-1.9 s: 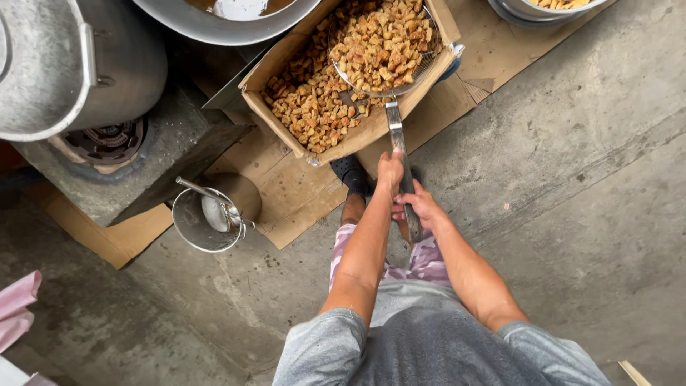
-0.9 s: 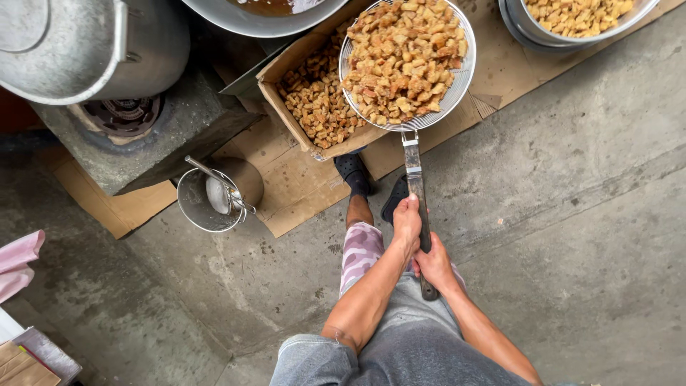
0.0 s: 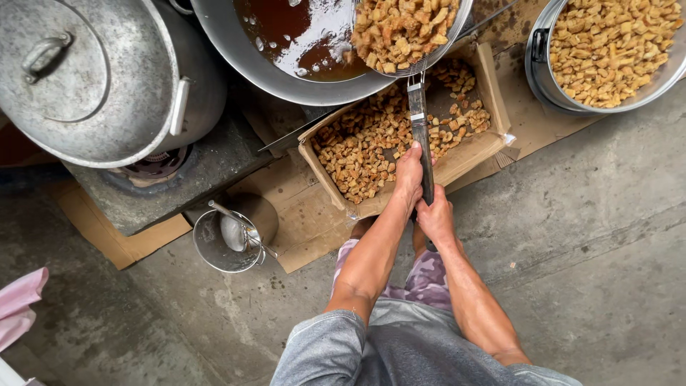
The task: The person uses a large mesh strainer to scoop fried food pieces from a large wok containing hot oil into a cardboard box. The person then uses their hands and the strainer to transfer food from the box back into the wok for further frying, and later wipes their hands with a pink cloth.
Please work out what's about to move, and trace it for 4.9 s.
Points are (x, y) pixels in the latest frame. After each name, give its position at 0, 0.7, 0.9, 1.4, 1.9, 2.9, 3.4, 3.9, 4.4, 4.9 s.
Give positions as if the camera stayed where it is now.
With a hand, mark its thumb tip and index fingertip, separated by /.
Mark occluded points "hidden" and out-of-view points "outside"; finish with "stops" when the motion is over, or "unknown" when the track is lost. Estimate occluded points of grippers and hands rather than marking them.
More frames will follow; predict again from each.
large wire mesh strainer: (415, 69) (425, 47) (428, 40) (385, 30) (363, 7) (340, 35) (303, 74) (289, 79) stops
scoopful of fried food pieces: (403, 30) (380, 25) (373, 28) hidden hidden hidden hidden hidden hidden hidden
single fried food piece: hidden hidden hidden hidden hidden (493, 6) (394, 125) hidden hidden hidden
left hand: (417, 137)/(431, 144) (429, 117)/(447, 121) (435, 107)/(451, 112) (405, 97)/(425, 105) (419, 71)/(434, 83) (399, 92)/(406, 106) (334, 143)/(328, 154) (316, 152)/(309, 164) (320, 143)/(313, 154) (313, 143)/(306, 154)
right hand: (419, 194)/(425, 189) (444, 173)/(453, 154) (451, 168)/(462, 145) (459, 136)/(463, 119) (483, 21)/(471, 20) (493, 1)/(479, 9) (401, 123)/(395, 120) (409, 96)/(418, 87) (437, 101)/(448, 101) (367, 140)/(381, 129)

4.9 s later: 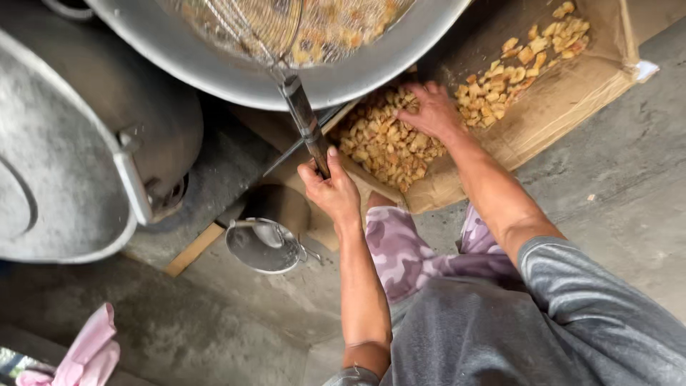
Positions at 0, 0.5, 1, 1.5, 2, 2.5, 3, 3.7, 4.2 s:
large wire mesh strainer: (273, 59) (268, 97) (270, 96) (287, 96) (249, 61) (267, 71) (269, 90) (278, 104) (293, 96)
handful of fried food pieces: hidden hidden (385, 131) (397, 138) outside hidden hidden hidden hidden
left hand: (328, 150)/(323, 166) (325, 180)/(320, 194) (325, 181)/(321, 195) (333, 193)/(327, 206) (312, 170)/(305, 185) (318, 166)/(313, 181) (323, 179)/(318, 193) (326, 188)/(321, 201) (338, 193)/(332, 207)
right hand: (396, 107)/(411, 83) (383, 126)/(389, 99) (382, 97)/(373, 109) (417, 103)/(378, 109) outside (451, 111)/(463, 97) (398, 120)/(390, 114) (388, 105)/(366, 109) (416, 109)/(383, 106)

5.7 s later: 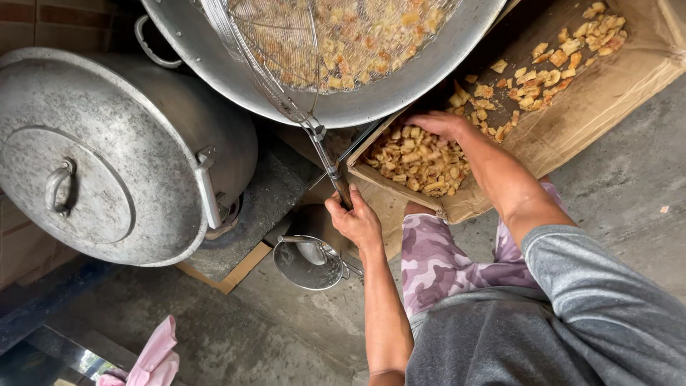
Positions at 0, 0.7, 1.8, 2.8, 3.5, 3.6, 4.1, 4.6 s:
large wire mesh strainer: (302, 109) (309, 115) (314, 86) (301, 119) (315, 132) (317, 132) (324, 121) (304, 83)
handful of fried food pieces: hidden (406, 156) outside hidden hidden hidden hidden hidden
handful of fried food pieces: hidden hidden hidden (404, 161) (394, 157) (398, 158) (418, 150) outside
left hand: (352, 186)/(346, 196) (359, 191)/(356, 202) (364, 191)/(357, 205) (351, 195)/(347, 206) (356, 205)/(352, 214) (357, 206)/(353, 216) (363, 209)/(357, 219) (354, 181)/(347, 194)
right hand: (402, 127)/(408, 129) (405, 131)/(402, 138) outside (409, 135)/(419, 134) (398, 127)/(378, 137) (406, 128)/(382, 135) (444, 123)/(412, 120) outside

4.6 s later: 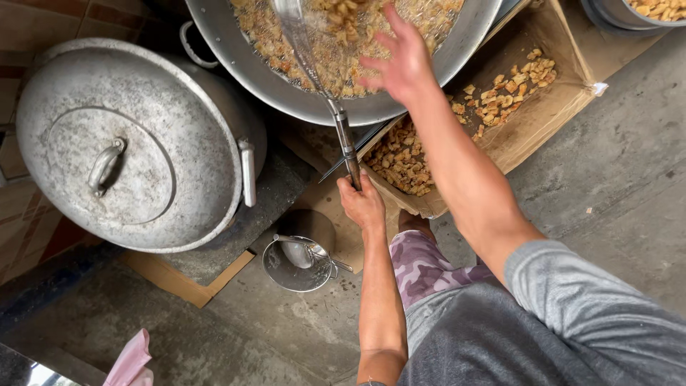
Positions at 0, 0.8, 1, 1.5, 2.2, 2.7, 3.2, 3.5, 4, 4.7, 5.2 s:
large wire mesh strainer: (325, 90) (317, 110) (317, 115) (316, 119) (329, 119) (335, 91) (323, 93) (328, 110) (324, 127) (325, 133) (331, 133)
handful of fried food pieces: hidden hidden hidden (392, 168) (411, 164) (356, 31) hidden hidden hidden hidden hidden
left hand: (363, 173)/(356, 185) (348, 178)/(342, 185) (349, 183)/(344, 189) (350, 183)/(345, 192) (359, 192)/(354, 202) (360, 169)/(354, 181) (354, 168)/(347, 176) (358, 176)/(351, 182) (357, 190)/(353, 198) (360, 192)/(356, 201) (363, 199)/(358, 208)
right hand: (411, 23)/(393, 20) (411, 106)/(416, 98) (387, 139)/(391, 141) (376, 152)/(376, 151) (421, 140)/(404, 146) (395, 4)/(369, 11) (463, 123)/(481, 109) (440, 147)/(444, 141) (400, 142)/(399, 145) (391, 139)/(377, 151) (411, 149)/(391, 156)

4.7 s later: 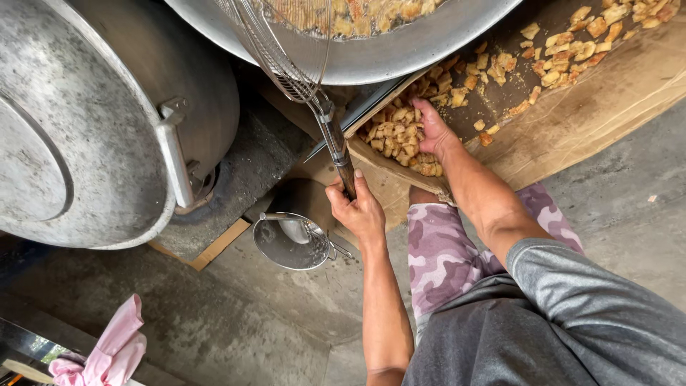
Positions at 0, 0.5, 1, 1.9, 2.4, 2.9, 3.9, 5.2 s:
large wire mesh strainer: (311, 88) (320, 88) (320, 25) (298, 56) (306, 65) (307, 75) (327, 65) (370, 106)
handful of fried food pieces: (401, 131) (424, 143) outside hidden hidden hidden hidden hidden
handful of fried food pieces: hidden hidden hidden hidden hidden (395, 139) (434, 130) hidden
left hand: (357, 172)/(352, 184) (361, 183)/(354, 194) (360, 154)/(350, 169) (342, 154)/(335, 164) (347, 160)/(341, 171) (349, 167)/(343, 180) (360, 184)/(352, 198) (428, 202)/(420, 209)
right hand: (408, 97)/(390, 111) (434, 113)/(406, 120) outside (409, 98)/(421, 74) (383, 115)/(387, 117) (377, 114)/(371, 123) (455, 86)/(416, 98) (441, 210)/(438, 189)

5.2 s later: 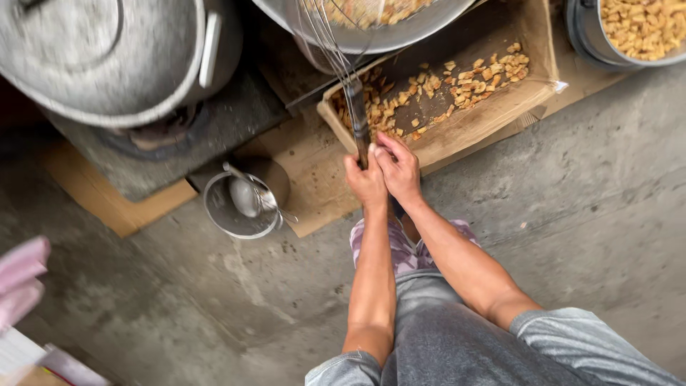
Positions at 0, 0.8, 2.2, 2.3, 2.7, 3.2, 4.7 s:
large wire mesh strainer: (345, 70) (263, 238) (274, 227) stops
long cardboard box: (445, 86) (445, 86) (445, 86) (445, 86) (435, 124) (442, 144) (151, 220)
left hand: (372, 147)/(365, 155) (324, 237)/(332, 238) (339, 171)/(336, 163) (342, 139)/(332, 128) (363, 159)/(346, 155) (357, 194)/(344, 179) (186, 287)/(179, 283)
right hand: (380, 151)/(380, 137) (306, 247)/(306, 239) (402, 177)/(401, 177) (423, 156)/(417, 164) (443, 175)/(444, 173) (457, 198)/(460, 191) (195, 223)/(194, 211)

